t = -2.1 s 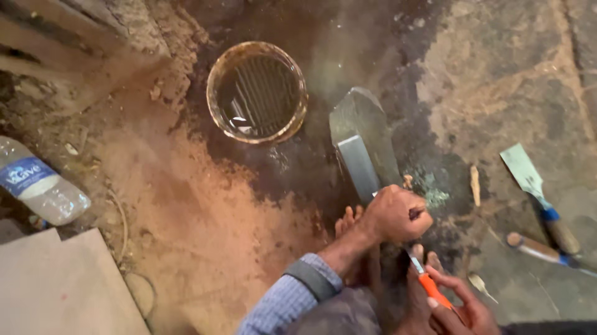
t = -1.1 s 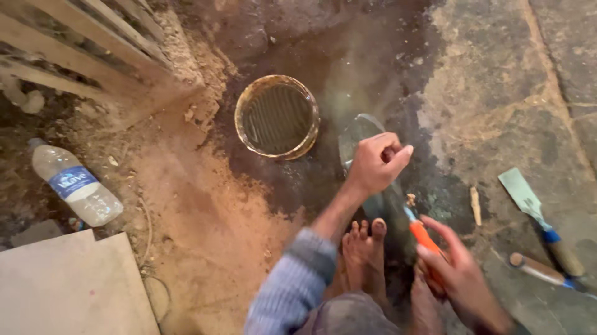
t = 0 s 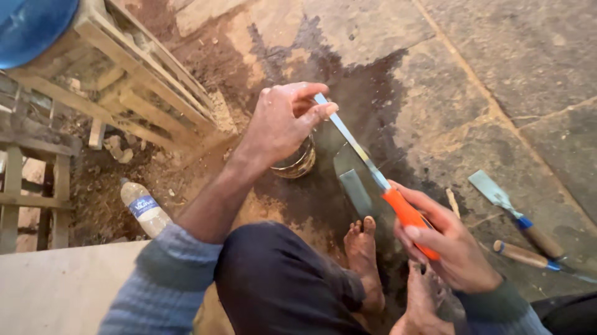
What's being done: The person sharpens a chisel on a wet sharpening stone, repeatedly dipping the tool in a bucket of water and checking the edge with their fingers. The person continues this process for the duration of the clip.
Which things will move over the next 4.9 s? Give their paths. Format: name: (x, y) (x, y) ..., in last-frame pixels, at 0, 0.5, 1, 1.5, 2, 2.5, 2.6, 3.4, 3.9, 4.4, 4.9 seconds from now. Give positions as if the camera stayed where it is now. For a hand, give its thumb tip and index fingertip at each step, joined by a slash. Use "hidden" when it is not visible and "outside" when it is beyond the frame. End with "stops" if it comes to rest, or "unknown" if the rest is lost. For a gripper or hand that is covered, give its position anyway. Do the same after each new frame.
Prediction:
orange-handled chisel: (378, 176) (495, 232) (498, 234) (496, 240) (494, 236) (486, 233) (486, 230) (487, 233) (477, 229) (458, 213) (397, 256)
left hand: (327, 110)/(321, 93) (538, 161)/(526, 140) (551, 152)/(536, 149) (520, 193)/(517, 180) (503, 191)/(499, 179) (496, 186)/(496, 171) (491, 189)/(499, 167) (509, 199)/(527, 177) (490, 196)/(500, 176) (484, 170)/(494, 126) (404, 222)/(411, 212)
right hand: (409, 232)/(393, 191) (479, 284)/(465, 231) (483, 278)/(464, 252) (504, 270)/(473, 241) (506, 271)/(479, 241) (496, 271)/(474, 243) (485, 272)/(474, 237) (455, 263)/(461, 237) (448, 263)/(451, 234) (451, 255)/(444, 230) (417, 273)/(406, 264)

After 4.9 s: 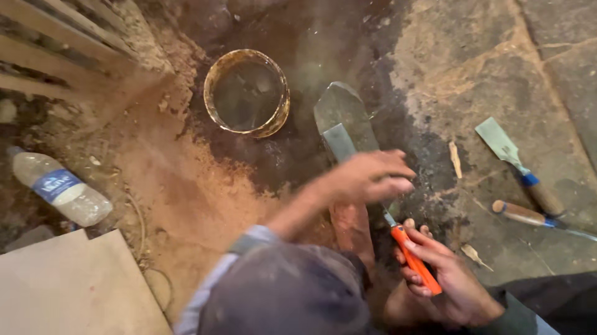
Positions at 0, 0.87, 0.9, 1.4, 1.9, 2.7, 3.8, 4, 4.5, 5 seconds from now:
orange-handled chisel: (390, 221) (377, 171) (377, 172) (385, 185) (388, 190) (404, 235) (405, 241) (379, 185) (383, 200) (380, 205)
left hand: (407, 191)/(412, 175) (404, 156)/(405, 119) (405, 156)/(406, 119) (408, 162)/(408, 119) (406, 165)/(403, 119) (428, 212)/(424, 159) (430, 210)/(410, 214) (396, 157)/(401, 155) (404, 170)/(381, 177) (397, 173)/(375, 183)
right hand: (414, 243)/(399, 228) (395, 207)/(393, 186) (394, 206)/(392, 185) (402, 222)/(396, 199) (409, 215)/(402, 200) (424, 249)/(419, 233) (421, 245)/(417, 231) (402, 211)/(395, 197) (404, 219)/(397, 209) (394, 217)/(389, 208)

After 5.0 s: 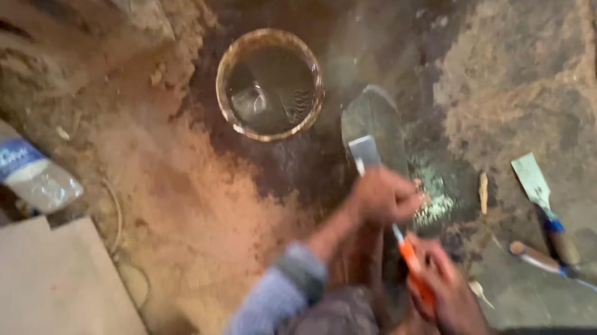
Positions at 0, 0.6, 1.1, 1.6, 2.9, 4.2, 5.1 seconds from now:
orange-handled chisel: (396, 232) (393, 218) (394, 219) (395, 228) (405, 206) (416, 259) (399, 196)
left hand: (423, 202)/(394, 206) (421, 186)/(396, 191) (419, 185)/(391, 191) (420, 190)/(394, 199) (423, 170)/(406, 169) (428, 220)/(415, 221) (420, 164)/(405, 165)
right hand: (411, 248)/(404, 235) (413, 243)/(405, 231) (414, 244)/(406, 231) (416, 252)/(409, 240) (419, 247)/(416, 222) (433, 277)/(432, 251) (421, 241)/(415, 222)

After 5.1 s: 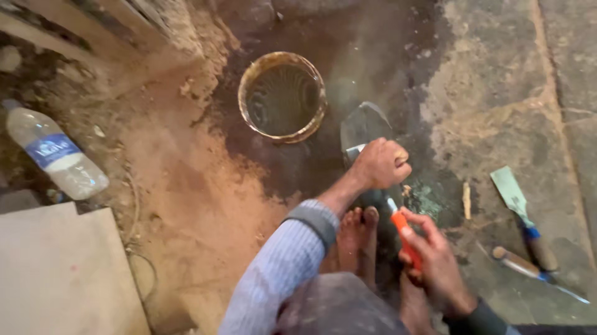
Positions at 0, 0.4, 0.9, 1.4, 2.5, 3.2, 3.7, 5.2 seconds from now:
orange-handled chisel: (391, 203) (385, 205) (393, 230) (392, 230) (402, 233) (399, 209) (394, 199) (398, 219)
left hand: (409, 174)/(397, 175) (397, 163)/(384, 165) (410, 193)/(396, 199) (406, 195)/(398, 200) (411, 192)/(400, 200) (415, 167)/(403, 170) (409, 155)/(397, 160) (412, 181)/(402, 184)
right hand: (411, 245)/(407, 229) (401, 229)/(394, 215) (407, 262)/(403, 240) (406, 253)/(404, 238) (421, 271)/(416, 260) (416, 236)/(409, 222) (411, 227)/(401, 213) (414, 249)/(408, 230)

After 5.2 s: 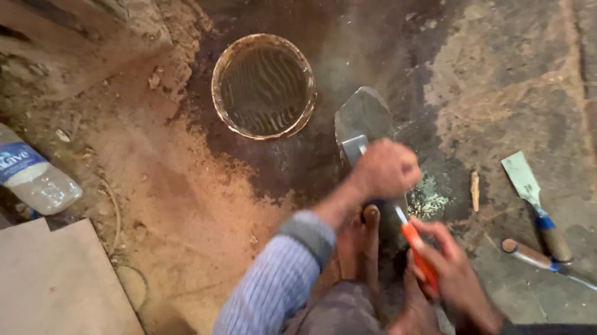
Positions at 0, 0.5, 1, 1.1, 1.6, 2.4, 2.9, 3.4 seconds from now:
orange-handled chisel: (400, 214) (402, 227) (402, 238) (394, 208) (397, 229) (400, 238) (392, 221) (393, 199)
left hand: (415, 172)/(404, 175) (428, 191)/(411, 200) (424, 195)/(407, 202) (421, 170)/(406, 179) (419, 182)/(398, 189) (422, 196)/(411, 199) (416, 163)/(389, 163) (275, 38)/(270, 54)
right hand: (418, 247)/(412, 226) (424, 257)/(420, 241) (420, 264)/(415, 256) (412, 238)/(403, 222) (419, 255)/(411, 239) (421, 266)/(415, 244) (405, 243)/(398, 229) (410, 241)/(400, 208)

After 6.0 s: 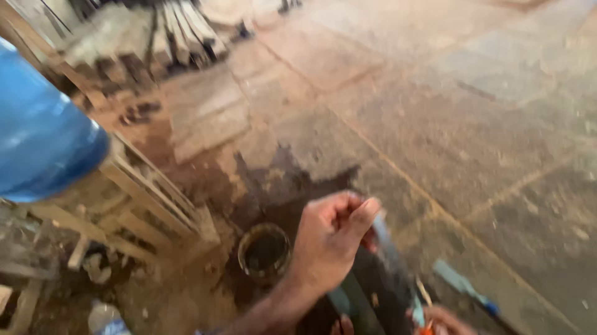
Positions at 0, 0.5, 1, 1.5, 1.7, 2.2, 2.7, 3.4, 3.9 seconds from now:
orange-handled chisel: (410, 288) (440, 318) (445, 309) (443, 316) (445, 317) (441, 315) (435, 320) (387, 306) outside
left hand: (379, 205)/(377, 219) (421, 248)/(419, 237) (428, 260)/(430, 241) (428, 271)/(442, 255) (431, 274)/(439, 258) (428, 269)/(417, 259) (423, 252)/(398, 252) (347, 248)/(342, 248) (398, 318)/(398, 301)
right hand: (439, 320)/(413, 315) outside outside/(444, 330) outside/(433, 331) outside/(436, 329) outside/(430, 334) outside outside/(418, 331) outside

